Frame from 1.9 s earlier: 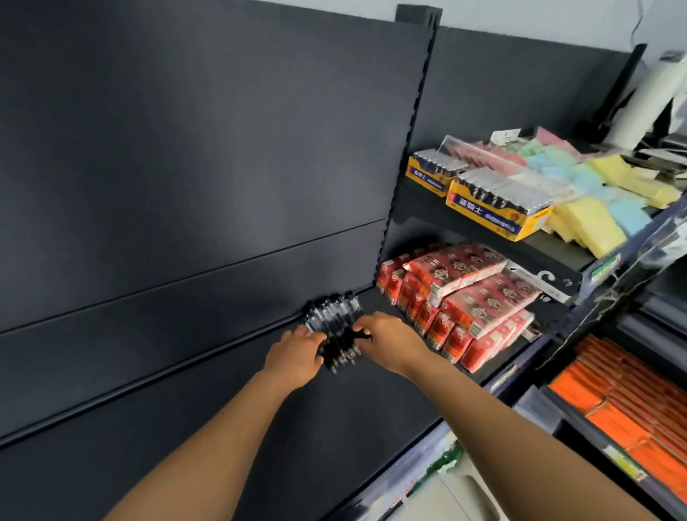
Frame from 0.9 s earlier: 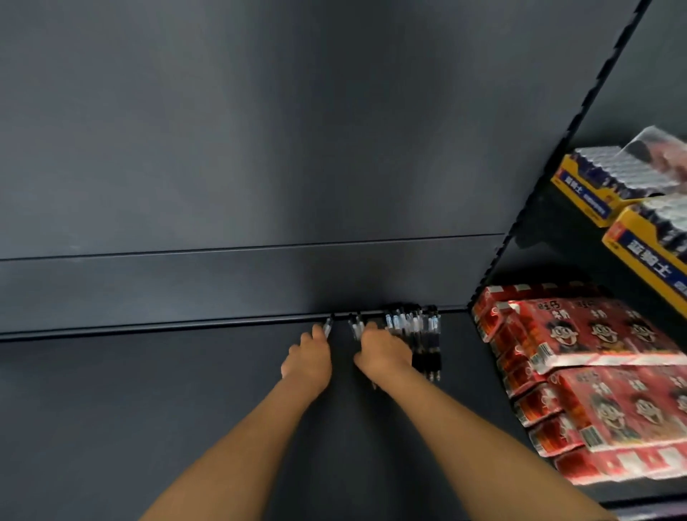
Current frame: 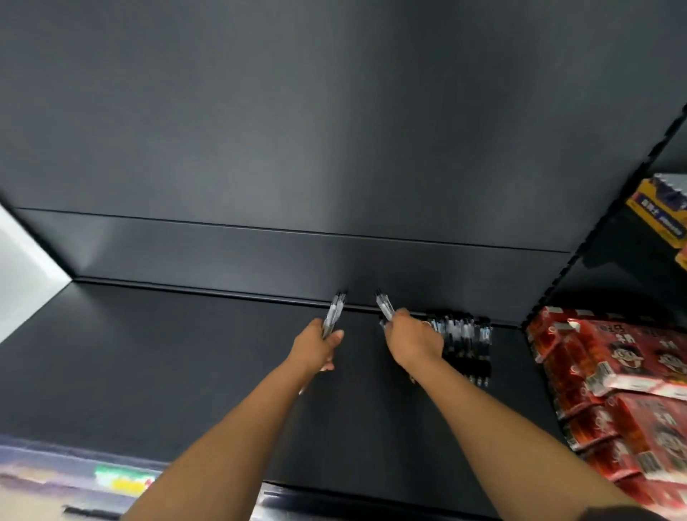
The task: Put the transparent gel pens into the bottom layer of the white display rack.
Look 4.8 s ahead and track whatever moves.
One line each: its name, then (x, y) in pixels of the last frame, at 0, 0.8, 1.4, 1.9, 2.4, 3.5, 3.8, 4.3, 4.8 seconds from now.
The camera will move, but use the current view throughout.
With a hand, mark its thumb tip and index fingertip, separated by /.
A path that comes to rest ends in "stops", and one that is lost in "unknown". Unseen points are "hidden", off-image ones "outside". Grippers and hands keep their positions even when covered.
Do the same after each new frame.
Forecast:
bunch of transparent gel pens: (332, 319) outside outside outside outside outside stops
left hand: (339, 332)/(332, 336) outside outside outside outside outside outside outside outside
right hand: (394, 320)/(400, 321) outside outside outside outside outside outside outside outside

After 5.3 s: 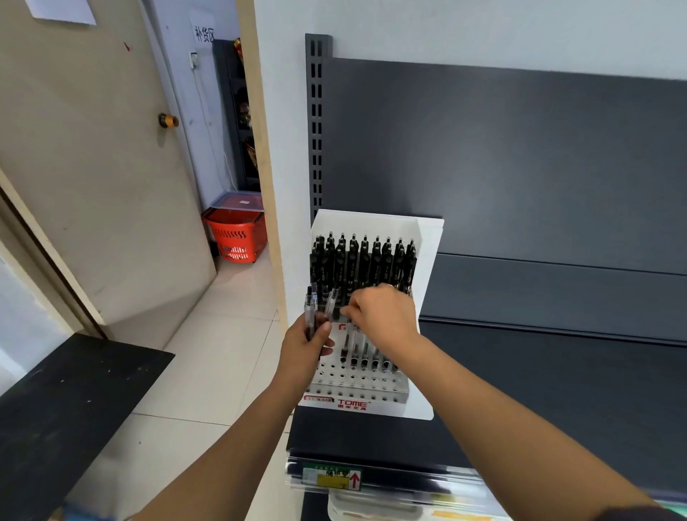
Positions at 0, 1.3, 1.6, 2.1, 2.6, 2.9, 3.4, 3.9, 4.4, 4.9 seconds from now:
bunch of transparent gel pens: (313, 316) (300, 315) (296, 316) (291, 317) (294, 317) (296, 319) (301, 318) (290, 319) (285, 320) (280, 319)
transparent gel pen: hidden (338, 323) (333, 332) (333, 325) (334, 342) (333, 345) hidden hidden hidden hidden
transparent gel pen: hidden hidden hidden hidden hidden hidden (320, 313) (323, 322) (319, 324) (321, 339)
left hand: (327, 321)/(330, 318) (313, 319)/(317, 315) (309, 317)/(311, 319) (304, 321)/(306, 320) (308, 320)/(309, 317) (309, 323)/(313, 320) (319, 325)/(320, 322) (302, 321)/(312, 321) (297, 322)/(306, 323) (297, 314)/(297, 321)
right hand: (343, 298)/(356, 308) (341, 288)/(334, 288) (336, 293)/(329, 294) (338, 286)/(332, 284) (334, 309)/(329, 310) (333, 305)/(329, 303) (323, 284)/(322, 290) (329, 289)/(324, 287) (319, 291)/(313, 290) (321, 308)/(316, 311)

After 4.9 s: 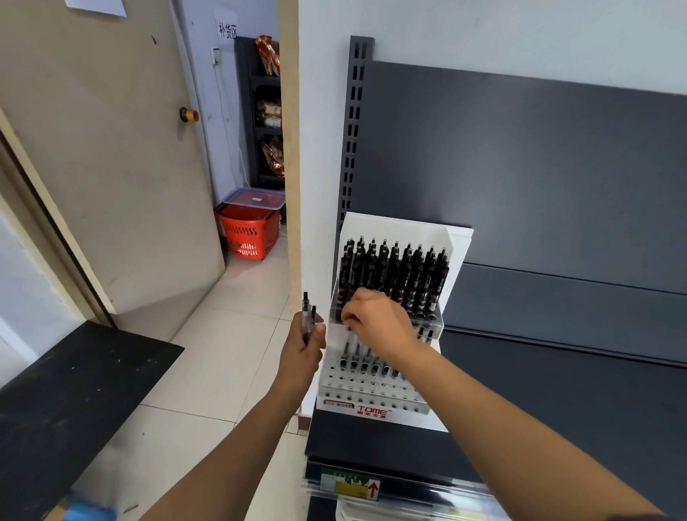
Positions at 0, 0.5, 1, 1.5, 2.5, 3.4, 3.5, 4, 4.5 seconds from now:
bunch of transparent gel pens: (307, 321) (314, 323) (321, 314) (304, 319) hidden hidden hidden hidden hidden
transparent gel pen: hidden hidden (333, 319) (339, 333) (332, 354) (332, 354) (332, 354) hidden hidden
transparent gel pen: hidden hidden hidden hidden (332, 319) (333, 341) (332, 342) hidden hidden
left hand: (325, 317)/(324, 324) (328, 325)/(337, 328) (337, 317)/(343, 319) (318, 321)/(327, 330) (329, 321)/(342, 321) (312, 328)/(323, 328) (313, 324)/(323, 324) (520, 346)/(512, 340) outside
right hand: (348, 313)/(342, 315) (347, 312)/(340, 309) (335, 301)/(333, 303) (345, 300)/(344, 299) (338, 296)/(332, 294) (331, 320)/(335, 320) (331, 318)/(333, 315) (515, 352)/(512, 346) outside

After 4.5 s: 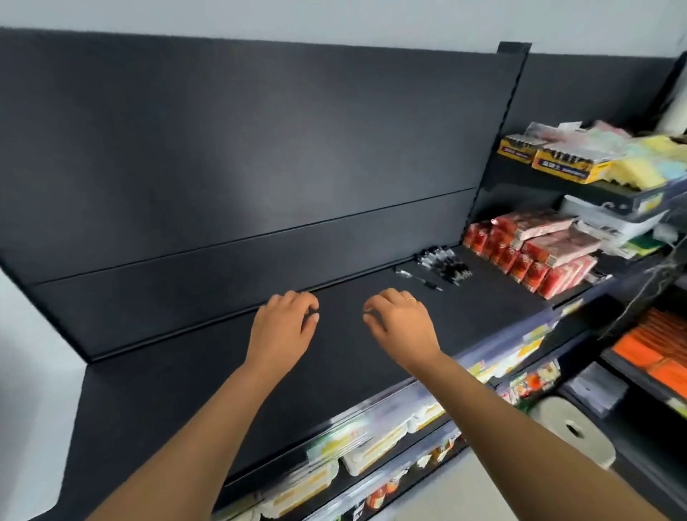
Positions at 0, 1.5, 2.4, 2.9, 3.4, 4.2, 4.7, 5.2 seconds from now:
bunch of transparent gel pens: (432, 263) (431, 252) (424, 262) (354, 343) outside outside outside outside
transparent gel pen: hidden hidden hidden (327, 333) outside outside outside outside
left hand: (314, 308)/(316, 300) (402, 279)/(395, 270) (397, 267)/(408, 274) (326, 353)/(333, 343) outside outside outside outside
right hand: (367, 317)/(368, 312) (425, 268)/(428, 260) (395, 260)/(392, 265) (308, 324)/(311, 339) outside outside outside outside

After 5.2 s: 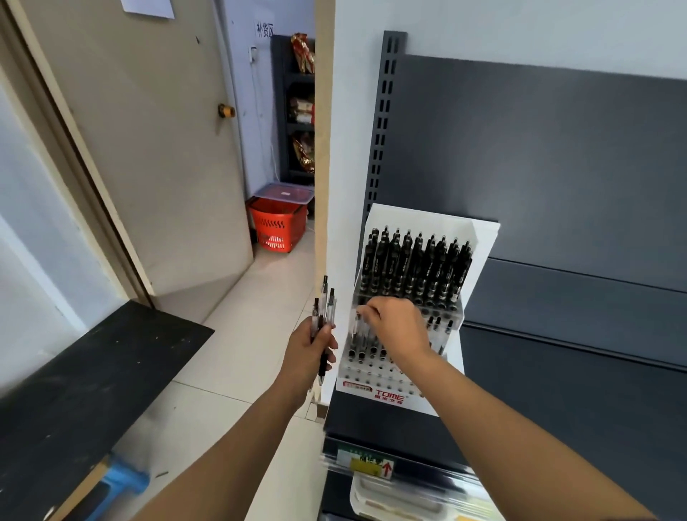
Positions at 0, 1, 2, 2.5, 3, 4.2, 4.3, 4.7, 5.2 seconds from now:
bunch of transparent gel pens: (324, 320) (354, 310) (362, 301) (369, 308) (382, 304) hidden hidden hidden hidden
transparent gel pen: hidden (390, 320) (383, 334) hidden hidden hidden hidden hidden hidden
transparent gel pen: hidden hidden hidden (385, 294) (414, 312) hidden hidden hidden hidden
transparent gel pen: hidden hidden hidden hidden hidden (408, 312) (414, 313) (405, 331) (406, 332)
left hand: (327, 326)/(335, 329) (360, 309)/(366, 307) (363, 312)/(366, 320) (377, 313)/(380, 323) (391, 302)/(399, 309) (403, 311)/(413, 308) (410, 311)/(419, 306) (382, 315)/(392, 305) (389, 319)/(396, 308)
right hand: (361, 301)/(368, 316) (398, 280)/(401, 283) (377, 301)/(380, 308) (404, 273)/(393, 274) (429, 272)/(425, 276) (412, 290)/(410, 288) (418, 291)/(415, 292) (413, 294)/(405, 292) (411, 313)/(409, 304)

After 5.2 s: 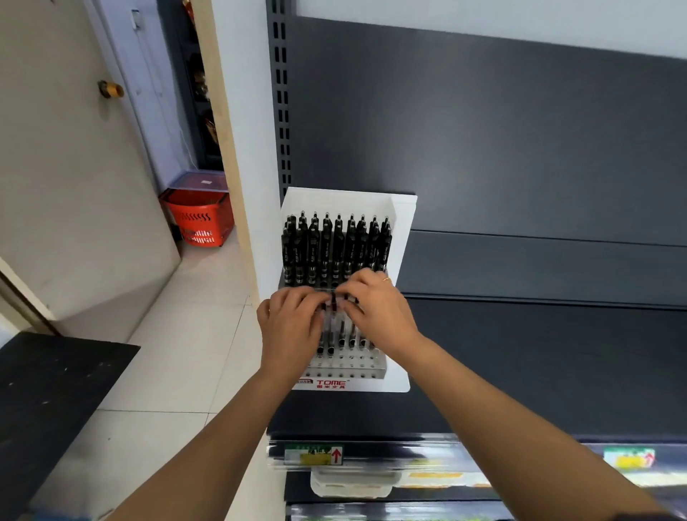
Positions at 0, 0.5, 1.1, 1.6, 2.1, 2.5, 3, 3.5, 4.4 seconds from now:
bunch of transparent gel pens: hidden hidden outside outside outside outside outside (664, 319) (457, 469)
left hand: (318, 310)/(325, 297) (540, 322)/(539, 322) outside outside outside outside outside (677, 317)/(684, 322) (484, 499)/(492, 489)
right hand: (340, 300)/(337, 291) (558, 333)/(553, 327) outside outside outside outside outside (674, 321)/(672, 313) (502, 401)/(504, 414)

